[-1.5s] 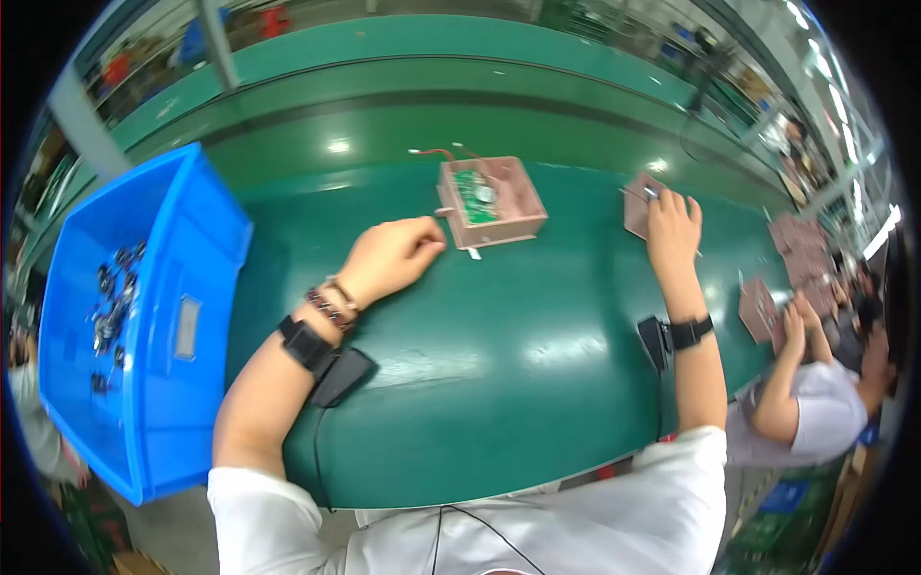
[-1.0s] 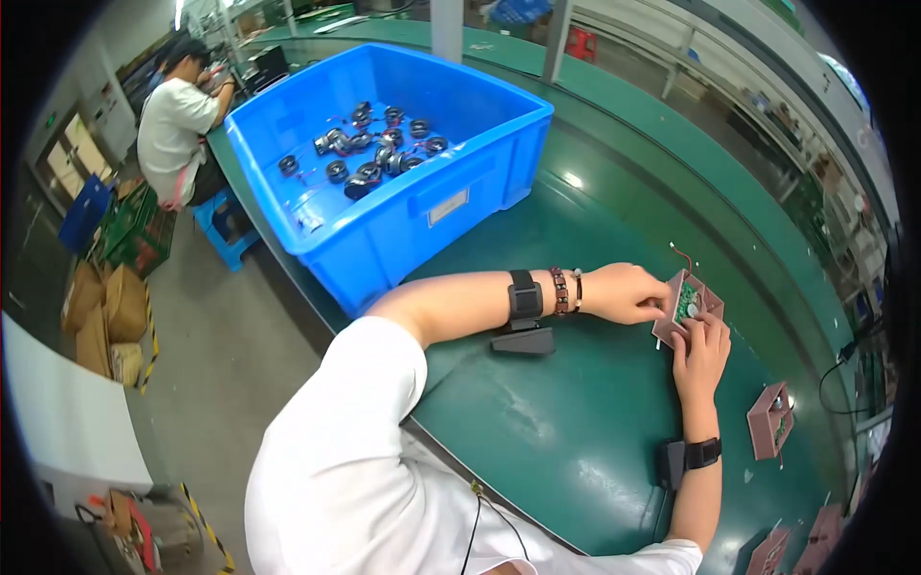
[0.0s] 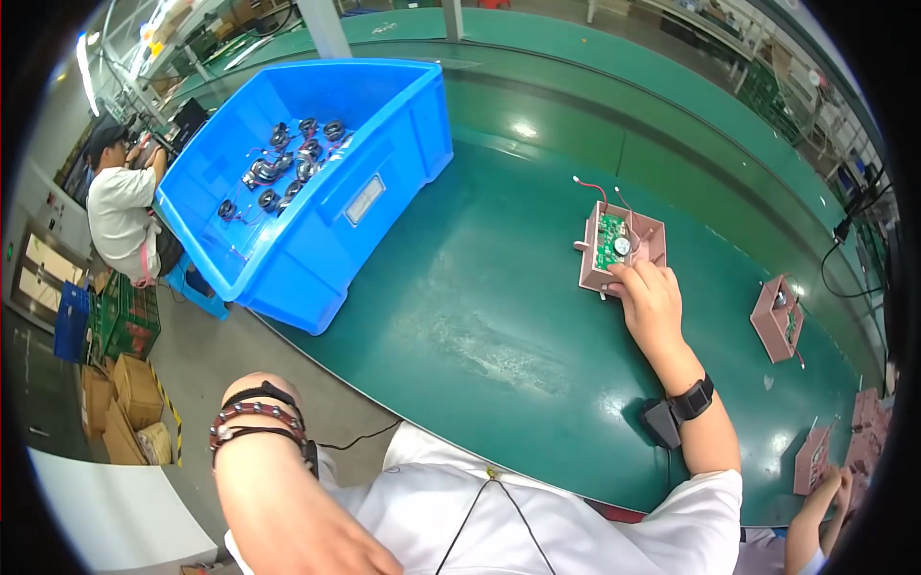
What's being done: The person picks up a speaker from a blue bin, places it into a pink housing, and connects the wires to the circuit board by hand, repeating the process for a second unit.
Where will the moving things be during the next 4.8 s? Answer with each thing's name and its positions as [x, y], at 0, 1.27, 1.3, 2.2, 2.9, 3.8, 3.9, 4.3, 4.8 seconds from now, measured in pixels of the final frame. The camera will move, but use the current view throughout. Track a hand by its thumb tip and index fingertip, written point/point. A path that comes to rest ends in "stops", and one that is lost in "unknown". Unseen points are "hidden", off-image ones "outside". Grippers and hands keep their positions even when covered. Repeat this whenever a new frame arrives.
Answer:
pink housing with circuit board: [623, 250] [574, 321] [574, 319] [576, 315] [586, 321] stops
round black speaker with wires: hidden [256, 200] [262, 201] hidden [573, 164] [620, 204] [617, 208] [610, 201] [611, 203]
left hand: outside [228, 194]/[254, 192] [248, 200]/[264, 198] outside [566, 146]/[575, 147] [610, 212]/[616, 184] [611, 214]/[617, 186] [604, 204]/[611, 182] [495, 131]/[489, 103]
right hand: [613, 285]/[613, 268] [570, 379]/[566, 362] [572, 381]/[569, 364] [566, 370]/[565, 357] [628, 299]/[628, 291] [603, 223]/[618, 181] [607, 218]/[623, 177] [621, 196]/[602, 191] [617, 192]/[602, 192]

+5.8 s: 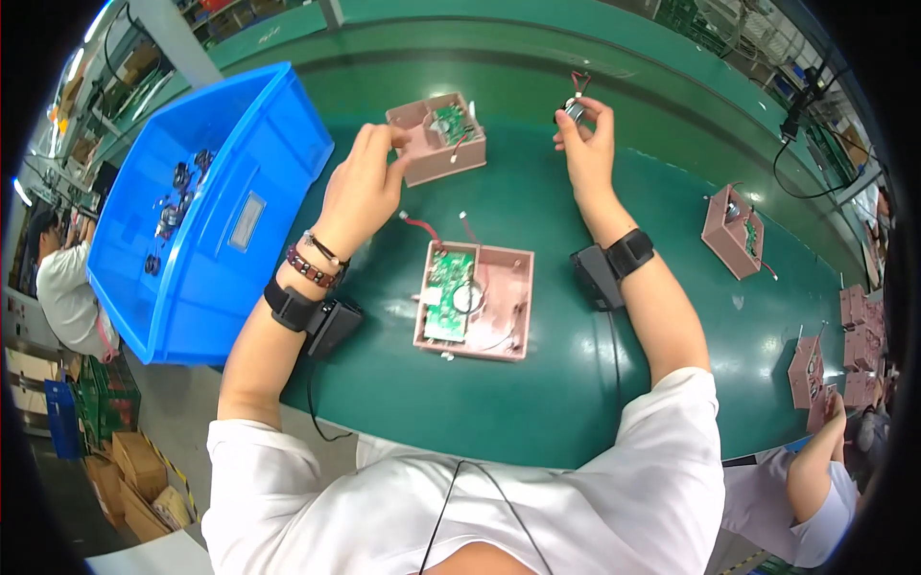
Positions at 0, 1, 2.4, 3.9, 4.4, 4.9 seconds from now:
pink housing with circuit board: [475, 299] [424, 357] [444, 361] [454, 361] [458, 369] [457, 371]
pink housing with circuit board: [436, 138] [456, 165] stops
round black speaker with wires: [573, 111] [513, 288] [432, 354] stops
left hand: [414, 171]/[402, 153] [448, 324]/[457, 314] [409, 406]/[425, 303] [403, 409]/[414, 371] [408, 419]/[409, 369] [413, 421]/[406, 375]
right hand: [556, 114]/[577, 103] [506, 326]/[522, 246] [451, 387]/[446, 329] [458, 392]/[450, 346] [453, 403]/[449, 359] [459, 398]/[449, 347]

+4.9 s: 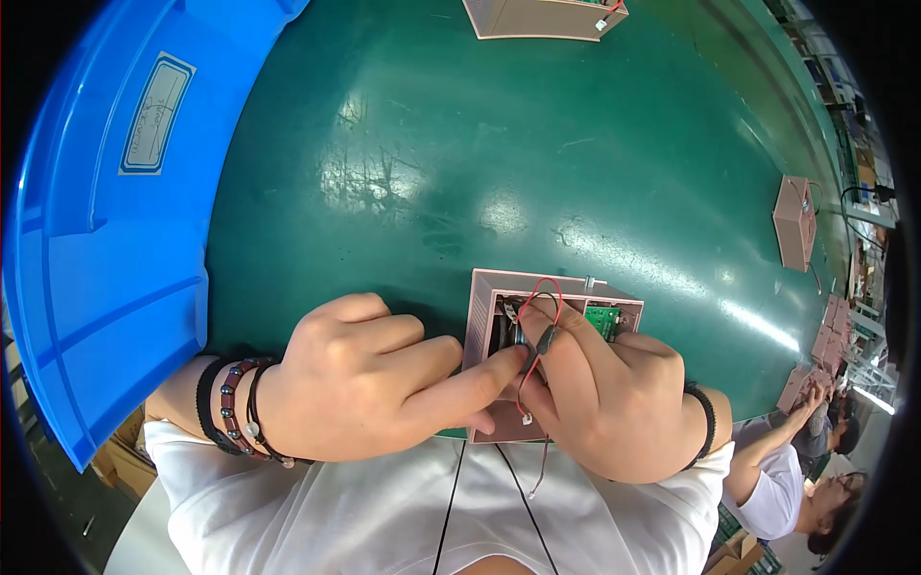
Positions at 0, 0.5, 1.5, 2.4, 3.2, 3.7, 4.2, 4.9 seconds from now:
round black speaker with wires: [515, 333] [532, 331] [520, 328] hidden hidden [526, 351] stops
left hand: [482, 420]/[475, 360] [500, 426]/[466, 372] [453, 368]/[457, 355] [573, 322]/[585, 294] [555, 329]/[563, 319] [565, 309]/[577, 275] [566, 302]/[582, 268] [554, 259]/[567, 221]
right hand: [537, 378]/[541, 317] [531, 377]/[562, 332] [542, 383]/[560, 344] [621, 298]/[627, 287] [601, 308]/[614, 307] [587, 308]/[597, 303] stops

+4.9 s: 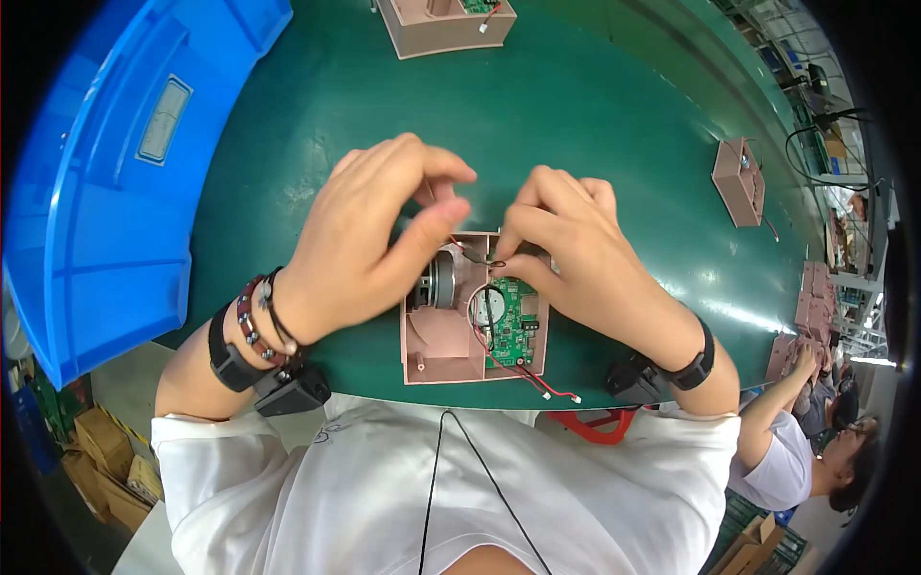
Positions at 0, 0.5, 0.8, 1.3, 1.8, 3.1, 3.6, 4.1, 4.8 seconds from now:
pink housing with circuit board: [475, 309] [537, 276] [684, 232] [748, 263] [748, 263] [727, 248] [681, 265] stops
pink housing with circuit board: [445, 23] [445, 23] [442, 7] [484, 121] [478, 159] [521, 111] stops
round black speaker with wires: [435, 280] [504, 259] [686, 217] hidden hidden [721, 224] [670, 233] stops
left hand: [454, 214]/[460, 183] [441, 108]/[428, 52] [424, 52]/[420, 26] [416, 225]/[426, 150] [99, 136]/[104, 135] unknown
right hand: [511, 272]/[515, 260] [537, 357]/[543, 348] [683, 272]/[687, 266] [530, 216]/[512, 174] [484, 261]/[471, 243] [679, 266]/[693, 258] [752, 184]/[756, 182] [736, 164]/[739, 164] [755, 177]/[758, 174]

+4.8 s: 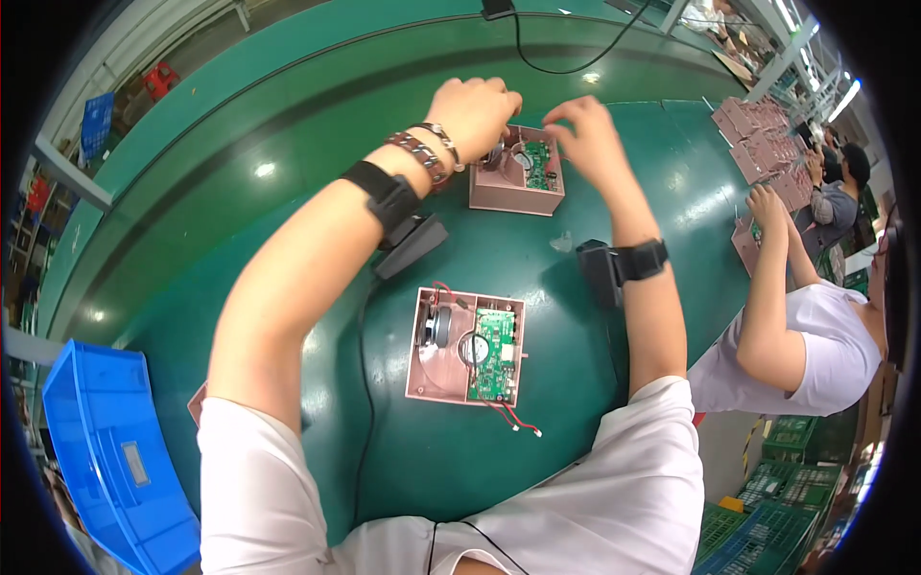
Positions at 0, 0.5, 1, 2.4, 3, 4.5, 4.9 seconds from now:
pink housing with circuit board: [466, 348] [466, 348] [466, 348] [553, 270] [562, 271] stops
pink housing with circuit board: [199, 405] [199, 405] [199, 405] [199, 405] [229, 431] [275, 420] [279, 416]
left hand: [505, 124]/[504, 115] [447, 305]/[443, 291] [461, 303]/[455, 298] [210, 463]/[196, 447] unknown
right hand: [552, 128]/[554, 121] [479, 314]/[483, 292] [487, 303]/[495, 298] [529, 298]/[502, 278] [268, 412]/[246, 397] [304, 412]/[293, 405] [298, 407]/[291, 401]

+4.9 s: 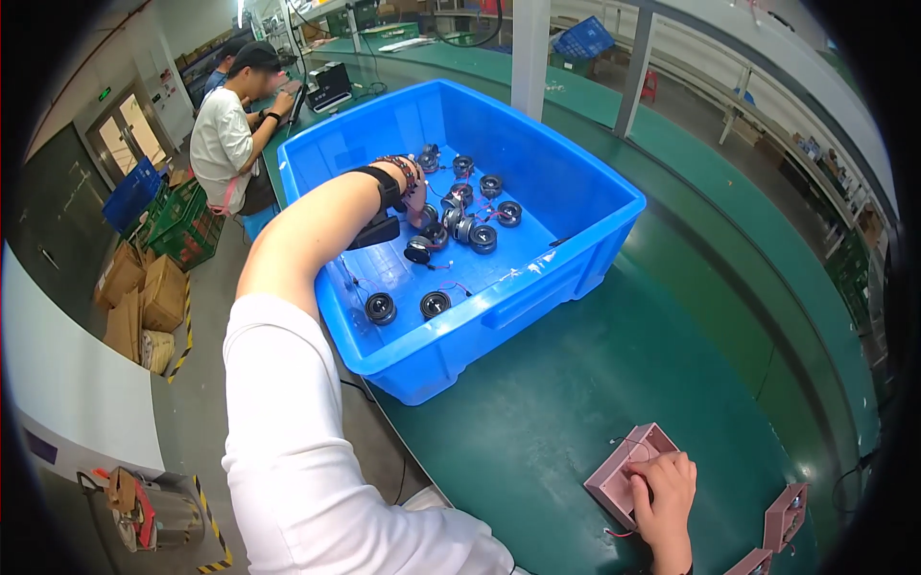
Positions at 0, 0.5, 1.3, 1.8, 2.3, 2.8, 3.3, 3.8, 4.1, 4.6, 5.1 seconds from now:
pink housing with circuit board: [635, 476] [630, 474] [645, 471] [645, 471] [645, 471] [637, 480] [622, 496] stops
round black speaker with wires: hidden [406, 108] [649, 482] [593, 549] [605, 565] [662, 452] [623, 474] [620, 475] stops
left hand: [410, 225]/[402, 212] [414, 129]/[414, 110] [640, 482]/[663, 450] [601, 533]/[640, 499] [600, 535]/[641, 486] [591, 502]/[616, 483] [573, 527]/[591, 533] [557, 526]/[576, 530] [557, 526]/[576, 530] [574, 520]/[603, 478] [572, 522]/[602, 481]
right hand: [632, 480]/[634, 472] [629, 476]/[633, 461] [619, 519]/[659, 492] [571, 571]/[614, 520] outside/[632, 532] [655, 462]/[678, 437] [607, 494]/[641, 470] [605, 492]/[640, 468] [607, 488]/[638, 463] [607, 490]/[633, 463] [602, 500]/[631, 467]

